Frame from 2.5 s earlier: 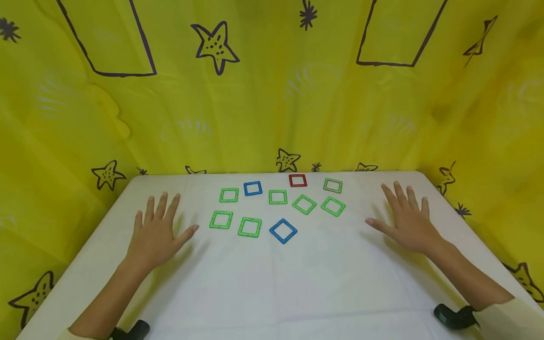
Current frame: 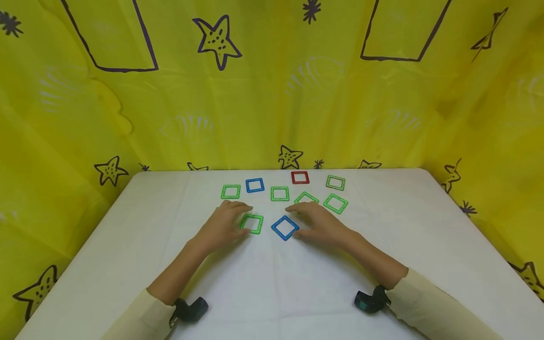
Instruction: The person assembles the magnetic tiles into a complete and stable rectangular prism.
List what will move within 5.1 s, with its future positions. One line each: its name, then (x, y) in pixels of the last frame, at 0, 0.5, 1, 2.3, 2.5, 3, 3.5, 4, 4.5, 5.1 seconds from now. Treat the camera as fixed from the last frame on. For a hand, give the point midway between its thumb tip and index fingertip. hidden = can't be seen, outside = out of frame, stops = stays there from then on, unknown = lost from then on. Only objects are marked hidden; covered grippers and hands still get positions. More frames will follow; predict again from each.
green square magnetic tile: (252, 224) (252, 224) (253, 225) (271, 221) stops
blue square magnetic tile: (285, 228) (285, 228) (287, 227) (292, 220) stops
left hand: (255, 222) (256, 225) (256, 226) (276, 221) (276, 221) (276, 222) (256, 212) (233, 214) (230, 217) (234, 215)

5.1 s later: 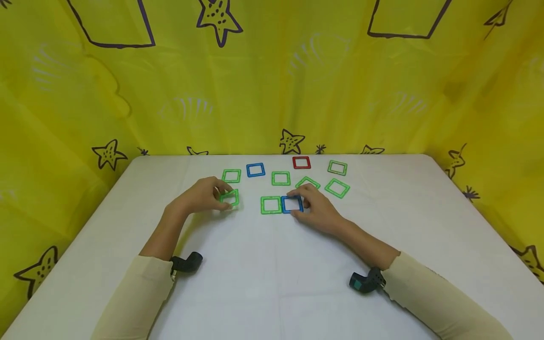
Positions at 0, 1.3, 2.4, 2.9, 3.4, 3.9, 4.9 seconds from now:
green square magnetic tile: (229, 199) (256, 190) (260, 197) stops
left hand: (235, 200) (259, 192) (264, 200) stops
right hand: (293, 205) (297, 203) (296, 204) (296, 204) (296, 203) (298, 200) (335, 187)

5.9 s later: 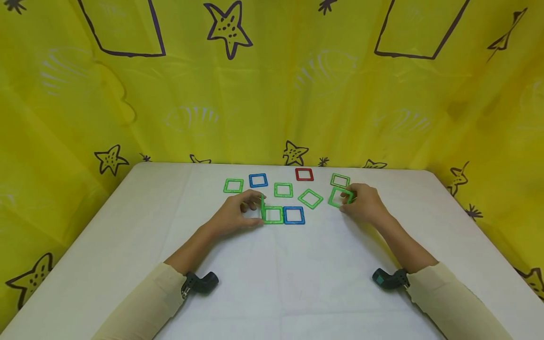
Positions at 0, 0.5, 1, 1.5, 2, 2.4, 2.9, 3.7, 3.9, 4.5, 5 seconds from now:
green square magnetic tile: (341, 197) (340, 196) (331, 194) (311, 194) (299, 200) (291, 203) (282, 209) (276, 213) stops
right hand: (347, 203) (348, 200) (342, 194) (323, 196) (310, 203) (302, 203) (293, 208) (286, 213) stops

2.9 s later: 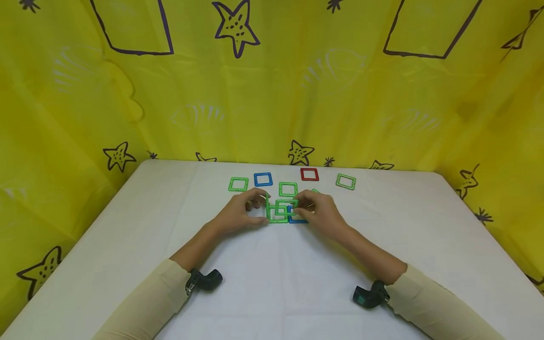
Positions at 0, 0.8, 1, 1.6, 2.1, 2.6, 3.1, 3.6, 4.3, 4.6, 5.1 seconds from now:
right hand: (297, 208) (291, 213) (291, 213) (290, 214) (290, 214) (290, 215) (296, 211) (318, 197) (325, 201) (327, 199) (329, 197)

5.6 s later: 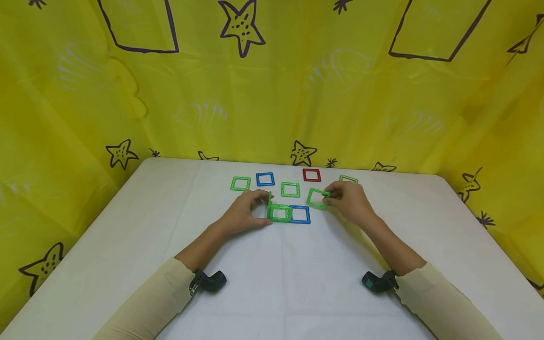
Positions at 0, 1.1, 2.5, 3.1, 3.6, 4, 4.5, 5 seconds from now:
blue square magnetic tile: (300, 214) (300, 214) (300, 214) (299, 213) (299, 214) (297, 217) (293, 222) (289, 226)
green square magnetic tile: (319, 199) (305, 212) (304, 214) (303, 215) (303, 216) (299, 219) (289, 225) (282, 227)
right hand: (328, 198) (315, 212) (310, 221) (309, 223) (308, 225) (303, 232) (297, 242) (304, 216)

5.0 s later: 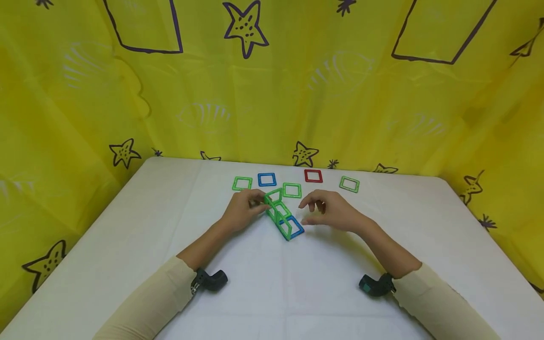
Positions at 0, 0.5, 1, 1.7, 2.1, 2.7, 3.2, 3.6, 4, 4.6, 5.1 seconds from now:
blue square magnetic tile: (291, 227) (286, 230) (283, 234) stops
green square magnetic tile: (283, 228) (276, 229) (271, 231) stops
green square magnetic tile: (292, 190) (292, 190) (292, 190) (294, 189) (296, 189) (300, 191) (302, 194) (301, 199) (298, 204) (291, 207) (288, 208)
right hand: (305, 216) (304, 195) (301, 191) (305, 192) (307, 193) (309, 195) (308, 202) (307, 208) (303, 215) (296, 220) (293, 220)

